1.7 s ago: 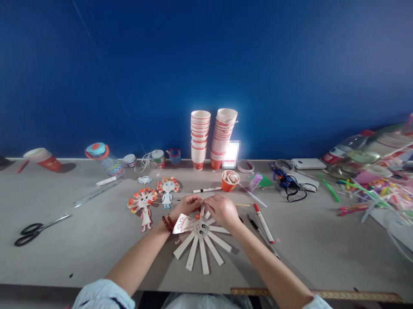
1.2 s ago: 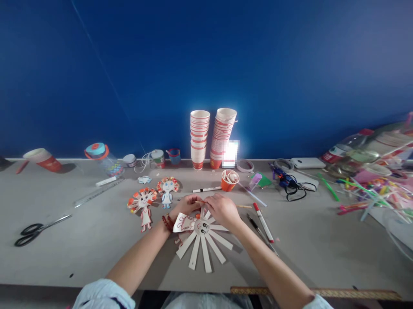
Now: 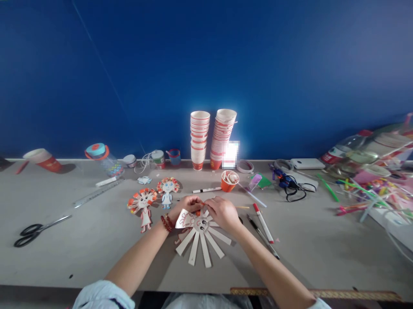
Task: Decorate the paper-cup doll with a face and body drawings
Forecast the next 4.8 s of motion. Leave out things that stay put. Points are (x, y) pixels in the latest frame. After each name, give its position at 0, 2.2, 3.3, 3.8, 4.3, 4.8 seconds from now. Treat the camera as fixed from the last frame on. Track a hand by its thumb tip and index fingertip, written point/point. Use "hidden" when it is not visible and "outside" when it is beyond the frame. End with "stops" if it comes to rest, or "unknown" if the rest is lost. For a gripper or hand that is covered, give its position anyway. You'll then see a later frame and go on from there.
thin wooden stick: (223, 205) (224, 210) (222, 213) (224, 216) (223, 214) (219, 211)

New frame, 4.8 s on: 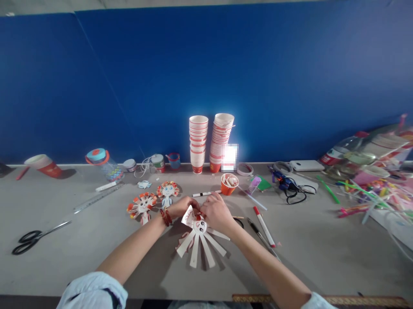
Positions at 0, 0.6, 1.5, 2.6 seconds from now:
thin wooden stick: (219, 215) (222, 210) (223, 205) (207, 208)
left hand: (201, 211)/(203, 209) (200, 209)/(202, 208) (203, 199)/(204, 205) (204, 202)/(205, 201)
right hand: (203, 213)/(203, 215) (204, 210)/(206, 211) (223, 210)/(215, 199) (217, 213)/(215, 211)

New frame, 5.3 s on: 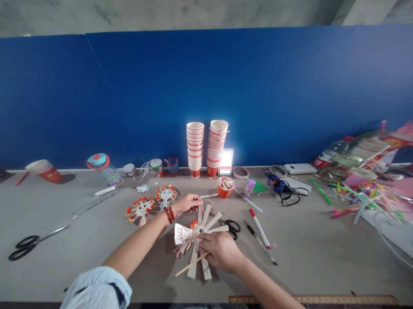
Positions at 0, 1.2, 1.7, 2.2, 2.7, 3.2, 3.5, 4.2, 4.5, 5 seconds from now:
paper-cup doll with white radial strips and drawn face: (199, 232) (198, 232) (203, 239) stops
thin wooden stick: (192, 264) (194, 266) (207, 199) (207, 206) (208, 204) (208, 206) (209, 205) (219, 210) stops
right hand: (201, 248)/(201, 249) (200, 254)/(200, 252) (213, 202)/(211, 203) (212, 206)/(207, 205) (214, 206)/(208, 205) (213, 206)/(206, 205) (213, 205)/(208, 205) (207, 208)/(206, 211) stops

